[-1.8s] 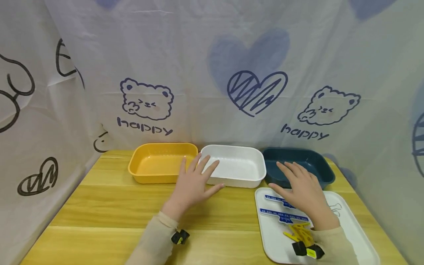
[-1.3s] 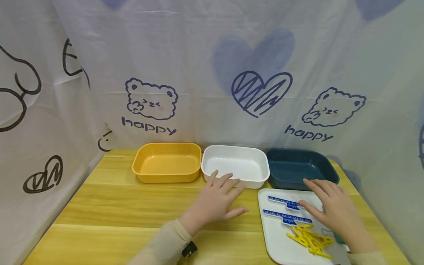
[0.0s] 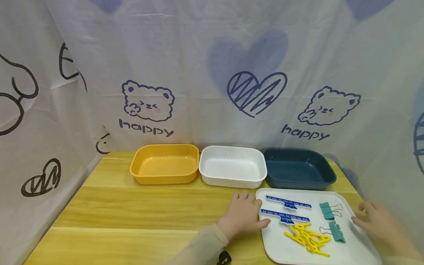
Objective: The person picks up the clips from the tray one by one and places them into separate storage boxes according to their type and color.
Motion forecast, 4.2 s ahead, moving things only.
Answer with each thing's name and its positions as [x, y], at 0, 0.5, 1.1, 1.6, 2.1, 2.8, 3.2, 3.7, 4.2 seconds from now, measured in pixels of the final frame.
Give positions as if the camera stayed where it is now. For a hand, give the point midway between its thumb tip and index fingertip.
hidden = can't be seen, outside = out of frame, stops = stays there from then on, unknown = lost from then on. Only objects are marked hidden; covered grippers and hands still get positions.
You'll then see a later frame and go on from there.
white plastic tray: [315, 228] [315, 228] [313, 228] [301, 227] [284, 227] [261, 227] [247, 227] [237, 228] [236, 228]
left hand: [259, 210] [257, 213] [255, 214] [244, 215] [229, 214] [207, 218] [195, 220] [186, 220] [184, 221]
right hand: [346, 211] [349, 222] [347, 222] [337, 221] [320, 218] [299, 219] [287, 220] [278, 221] [276, 221]

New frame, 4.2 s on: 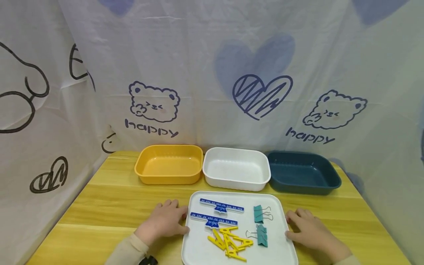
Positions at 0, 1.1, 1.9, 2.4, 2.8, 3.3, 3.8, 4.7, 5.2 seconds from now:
left hand: [187, 221] [177, 183] [147, 150] unknown
right hand: [279, 224] [277, 210] [265, 216] [258, 225] [249, 234] [246, 248] [246, 246] [246, 241] [248, 240]

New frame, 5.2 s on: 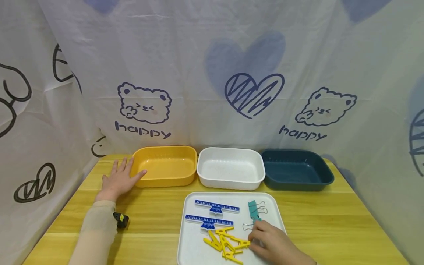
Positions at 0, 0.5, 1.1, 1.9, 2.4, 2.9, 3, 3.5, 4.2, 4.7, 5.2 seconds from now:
yellow clothespin: [242, 244] [243, 239] [242, 228] [230, 208] [220, 190] [210, 170] [208, 168] [196, 160] [180, 158] [175, 164] [174, 172]
right hand: [244, 239] [246, 234] [246, 225] [236, 206] [225, 189] [216, 170] [214, 168] [202, 161] [187, 159] [181, 164] [180, 171]

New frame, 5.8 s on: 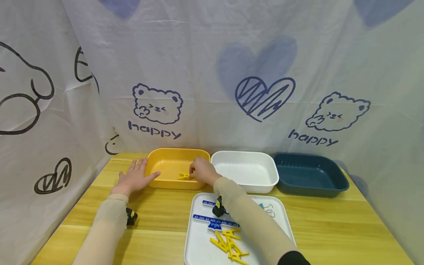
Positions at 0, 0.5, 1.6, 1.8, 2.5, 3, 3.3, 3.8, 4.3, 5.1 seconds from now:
right hand: [189, 174] [191, 175] [192, 173] [193, 171] [205, 174] [213, 182] [219, 190] [228, 203] [233, 218] [233, 229]

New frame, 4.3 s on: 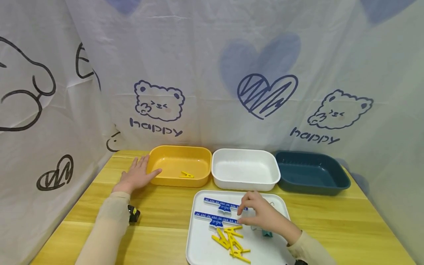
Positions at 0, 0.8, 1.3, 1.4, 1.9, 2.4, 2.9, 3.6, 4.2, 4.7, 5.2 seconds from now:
yellow clothespin: [233, 231] [233, 231] [234, 231] [234, 231] [233, 230] [233, 229] [236, 222] [231, 210] [220, 198] [215, 188] [211, 179]
right hand: [235, 215] [235, 227] [236, 229] [236, 230] [237, 229] [237, 227] [238, 220] [233, 208] [223, 196] [219, 187] [214, 179]

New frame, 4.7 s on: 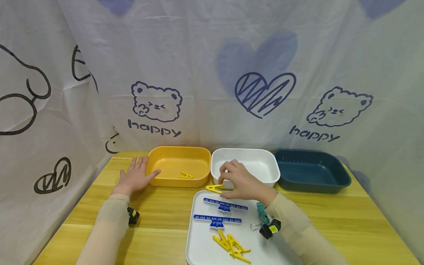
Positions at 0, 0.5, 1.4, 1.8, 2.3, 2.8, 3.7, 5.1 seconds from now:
yellow clothespin: [215, 188] [210, 180] [201, 172] [199, 169] [196, 168] [195, 167] [192, 170] [192, 172]
right hand: [218, 188] [213, 180] [204, 173] [201, 170] [198, 169] [196, 168] [194, 169] [196, 172]

